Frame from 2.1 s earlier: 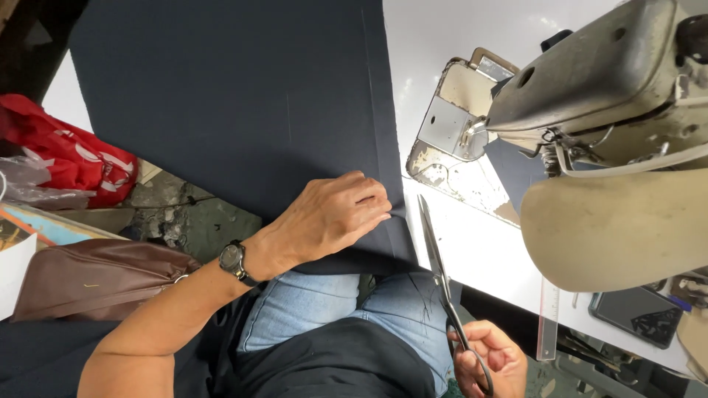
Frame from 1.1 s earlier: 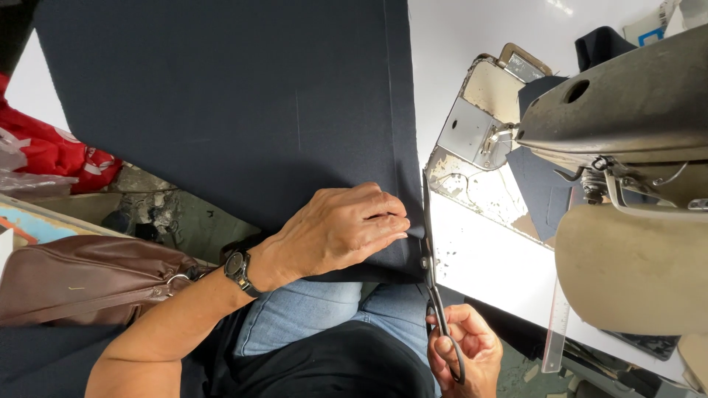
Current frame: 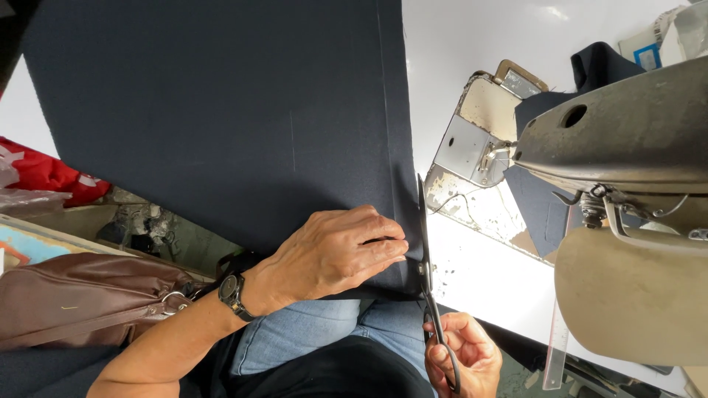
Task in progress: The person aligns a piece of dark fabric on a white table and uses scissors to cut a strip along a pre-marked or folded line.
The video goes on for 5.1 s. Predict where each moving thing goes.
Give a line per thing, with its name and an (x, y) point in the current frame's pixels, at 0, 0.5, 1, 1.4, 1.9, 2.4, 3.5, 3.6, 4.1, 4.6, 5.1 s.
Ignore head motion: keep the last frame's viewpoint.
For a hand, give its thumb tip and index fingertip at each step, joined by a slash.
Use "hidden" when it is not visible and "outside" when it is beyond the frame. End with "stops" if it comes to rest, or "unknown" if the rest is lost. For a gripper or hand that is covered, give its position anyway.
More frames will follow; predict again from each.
large metal scissors: (426, 271) (424, 265) (426, 255) (426, 254) (425, 244) (424, 238) (424, 275) (425, 276) (425, 288) (421, 274) (420, 273)
large dark fabric piece: (250, 117) (251, 114) (250, 114) (249, 113) (247, 113) (245, 111) (242, 123) (245, 126) (242, 135) stops
left hand: (400, 251)/(399, 246) (401, 251)/(399, 246) (400, 247)/(396, 248) (399, 244)/(396, 245) (398, 244)/(394, 247) (399, 245)/(395, 246) (401, 229)/(416, 185) (394, 222)/(402, 140) (392, 226)/(394, 139) stops
right hand: (432, 343)/(428, 330) (435, 337)/(427, 321) (430, 325)/(426, 311) (437, 327)/(429, 310) (433, 311)/(427, 299) (433, 303)/(425, 290) (432, 347)/(430, 336) (434, 348)/(429, 336) (450, 363)/(430, 346) (424, 347)/(423, 334) (426, 349)/(425, 334)

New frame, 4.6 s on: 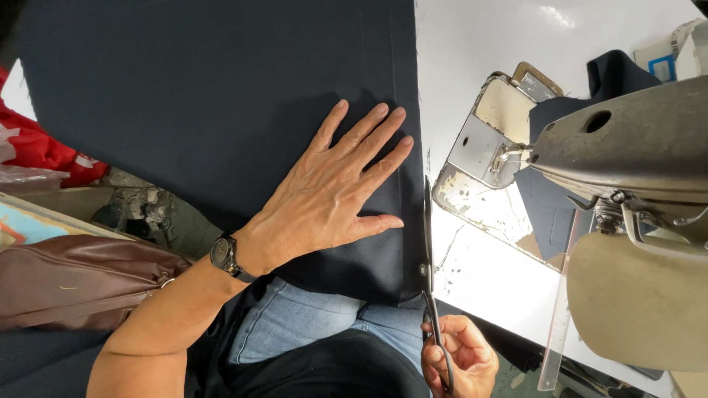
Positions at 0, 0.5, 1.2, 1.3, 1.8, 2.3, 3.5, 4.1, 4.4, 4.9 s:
large metal scissors: (427, 271) (426, 269) (426, 256) (426, 256) (425, 242) (426, 241) (425, 224) (423, 286) (425, 289) (425, 280)
large dark fabric piece: (257, 119) (258, 118) (257, 118) (259, 116) (254, 112) (254, 109) (255, 110) (272, 166) (275, 162) (272, 158)
left hand: (401, 223)/(416, 137) (399, 223)/(415, 136) (401, 224)/(415, 135) (400, 224)/(414, 134) (401, 223)/(407, 128) (402, 222)/(406, 127) (402, 222)/(405, 125) (407, 280)/(403, 199) (397, 224)/(392, 126) (397, 222)/(393, 124)
right hand: (428, 342)/(426, 330) (430, 344)/(427, 330) (426, 328)/(425, 317) (426, 329)/(426, 318) (431, 315)/(425, 301) (432, 311)/(430, 302) (427, 292)/(428, 284) (430, 363)/(428, 341) (432, 362)/(430, 345) (427, 353)/(427, 337)

